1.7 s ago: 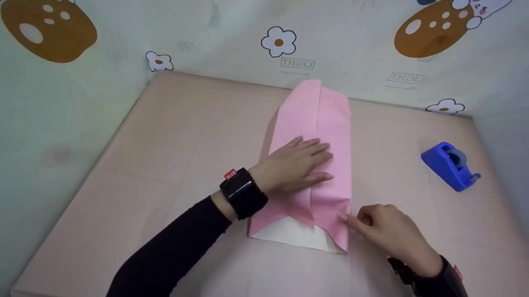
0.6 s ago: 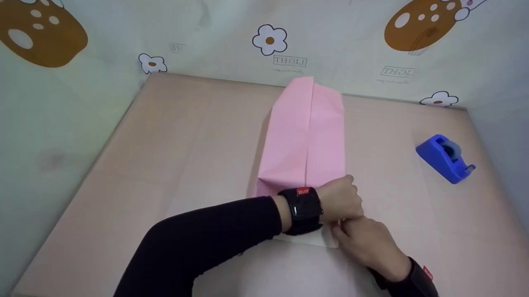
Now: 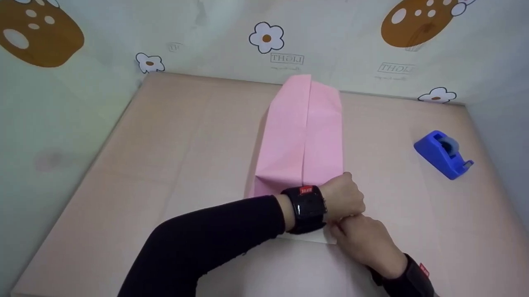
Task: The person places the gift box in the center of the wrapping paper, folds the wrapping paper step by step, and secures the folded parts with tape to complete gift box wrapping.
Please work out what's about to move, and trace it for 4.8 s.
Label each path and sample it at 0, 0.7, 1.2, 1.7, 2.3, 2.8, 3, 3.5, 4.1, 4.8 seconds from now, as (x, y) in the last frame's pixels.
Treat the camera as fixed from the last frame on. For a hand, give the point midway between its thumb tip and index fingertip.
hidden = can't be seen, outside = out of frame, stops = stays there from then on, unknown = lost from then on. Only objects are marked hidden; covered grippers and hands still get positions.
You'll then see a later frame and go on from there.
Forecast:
left hand: (340, 208) (340, 212) (338, 211) (340, 203) (345, 196) (346, 189) unknown
right hand: (335, 231) (332, 237) (335, 239) (333, 242) (331, 240) (335, 232) (335, 230) (332, 239) (334, 230) (336, 230)

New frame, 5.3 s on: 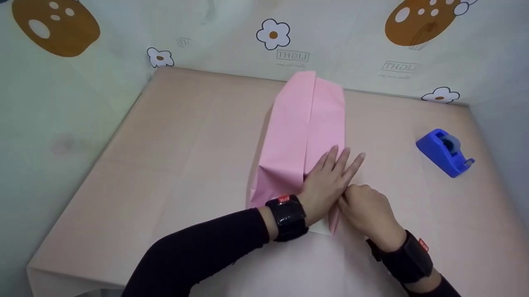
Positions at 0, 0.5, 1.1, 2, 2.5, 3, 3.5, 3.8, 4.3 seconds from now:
left hand: (345, 176) (345, 185) (346, 194) (332, 219) (335, 220) (323, 229) (311, 220) (304, 177) (309, 162)
right hand: (338, 203) (330, 234) (334, 249) (333, 188) (339, 202) (335, 201) (332, 202) stops

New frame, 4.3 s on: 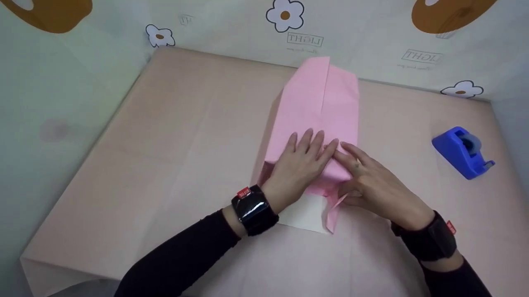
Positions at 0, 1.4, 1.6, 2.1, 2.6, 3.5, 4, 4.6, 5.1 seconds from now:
left hand: (318, 159) (323, 212) (331, 214) (317, 214) (322, 212) (320, 219) (304, 205) (299, 189) (297, 187)
right hand: (336, 203) (332, 199) (332, 199) (335, 201) (337, 197) (335, 198) (328, 194) (334, 172) (329, 170)

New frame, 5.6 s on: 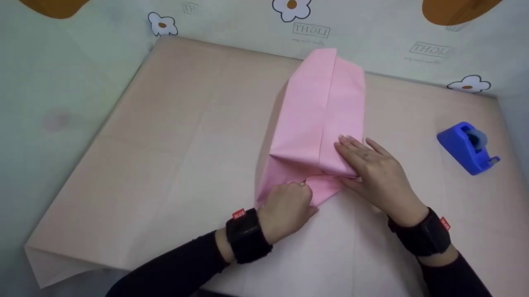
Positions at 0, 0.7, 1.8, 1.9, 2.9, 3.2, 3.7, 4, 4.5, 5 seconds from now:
left hand: (307, 210) (300, 218) (330, 221) (332, 222) unknown

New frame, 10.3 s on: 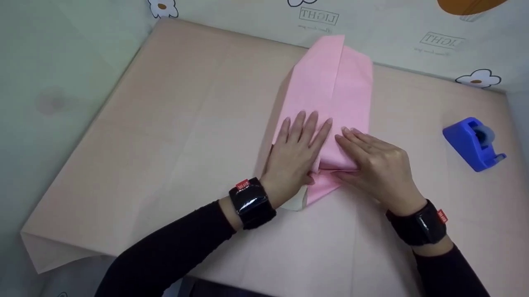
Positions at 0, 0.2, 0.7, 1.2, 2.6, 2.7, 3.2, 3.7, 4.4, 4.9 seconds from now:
left hand: (319, 157) (320, 154) (321, 149) (314, 143) unknown
right hand: (331, 158) (331, 157) (331, 156) (331, 157) (315, 150) stops

